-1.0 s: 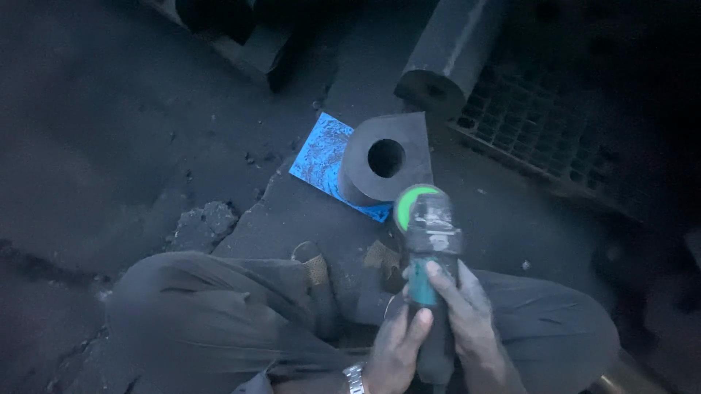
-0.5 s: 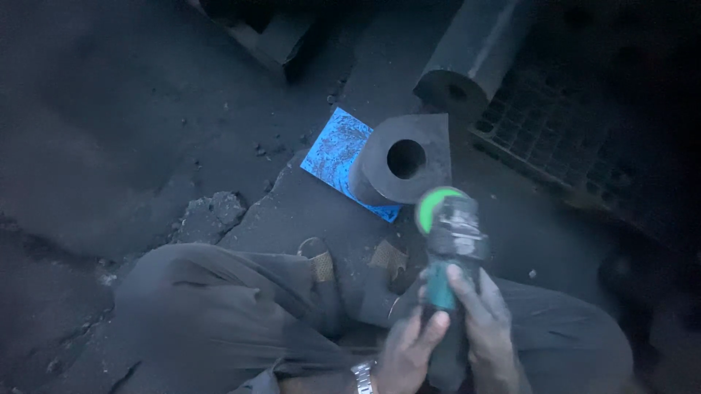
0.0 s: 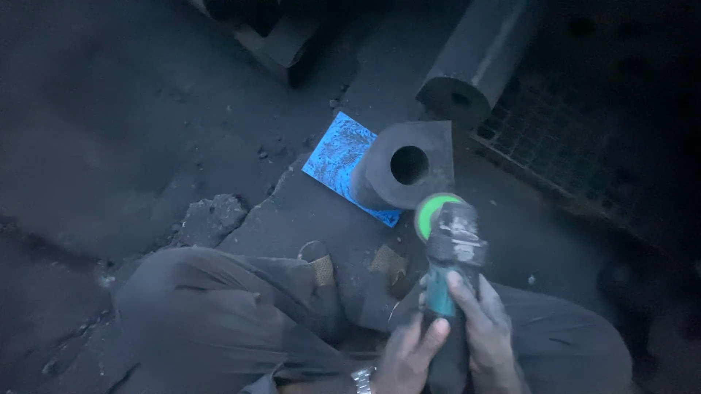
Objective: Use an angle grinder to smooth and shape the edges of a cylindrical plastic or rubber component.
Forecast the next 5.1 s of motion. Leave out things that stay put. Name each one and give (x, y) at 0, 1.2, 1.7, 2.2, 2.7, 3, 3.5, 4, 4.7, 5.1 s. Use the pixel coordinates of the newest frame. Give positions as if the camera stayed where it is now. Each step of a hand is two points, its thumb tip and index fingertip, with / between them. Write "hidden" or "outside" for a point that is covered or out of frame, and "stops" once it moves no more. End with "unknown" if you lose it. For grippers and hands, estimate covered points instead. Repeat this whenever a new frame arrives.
angle grinder with green disc: (450, 278) (423, 256) (425, 256) (445, 267) (447, 266) (458, 262) (462, 255) (459, 265) (419, 264) (502, 286)
left hand: (441, 321)/(448, 313) (419, 294)/(431, 306) (415, 294)/(435, 291) (435, 312)/(444, 282) (439, 307)/(454, 300) (441, 296)/(454, 296) (454, 293)/(456, 296) (449, 306)/(459, 304) (411, 306)/(434, 294) (489, 318)/(486, 314)
right hand: (455, 271)/(443, 274) (427, 246)/(418, 247) (427, 248)/(414, 249) (456, 263)/(438, 260) (459, 259)/(444, 255) (464, 254)/(444, 249) (472, 246)/(453, 243) (468, 255)/(453, 249) (420, 260)/(411, 251) (516, 276)/(490, 268)

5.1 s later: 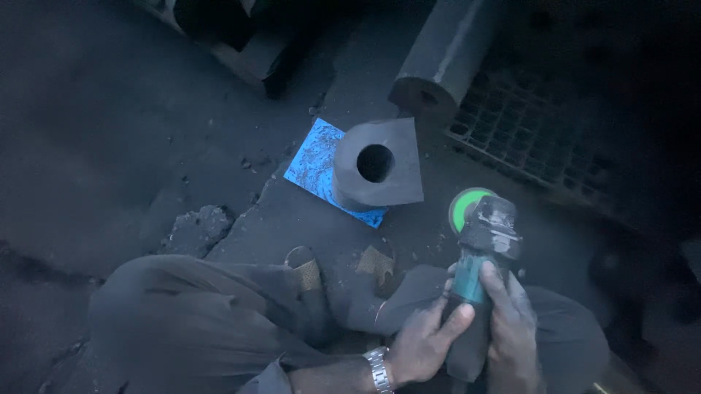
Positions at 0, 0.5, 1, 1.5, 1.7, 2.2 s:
angle grinder with green disc: (479, 276) (443, 270) (447, 270) (447, 270) (424, 251) (424, 237)
left hand: (466, 306)/(466, 305) (435, 301)/(441, 289) (434, 299)/(446, 299) (440, 302)/(443, 287) (422, 286)/(434, 289) (418, 272)/(433, 260)
right hand: (491, 265)/(468, 260) (446, 259)/(434, 260) (451, 255)/(434, 254) (453, 253)/(436, 254) (425, 236)/(418, 240) (421, 228)/(412, 230)

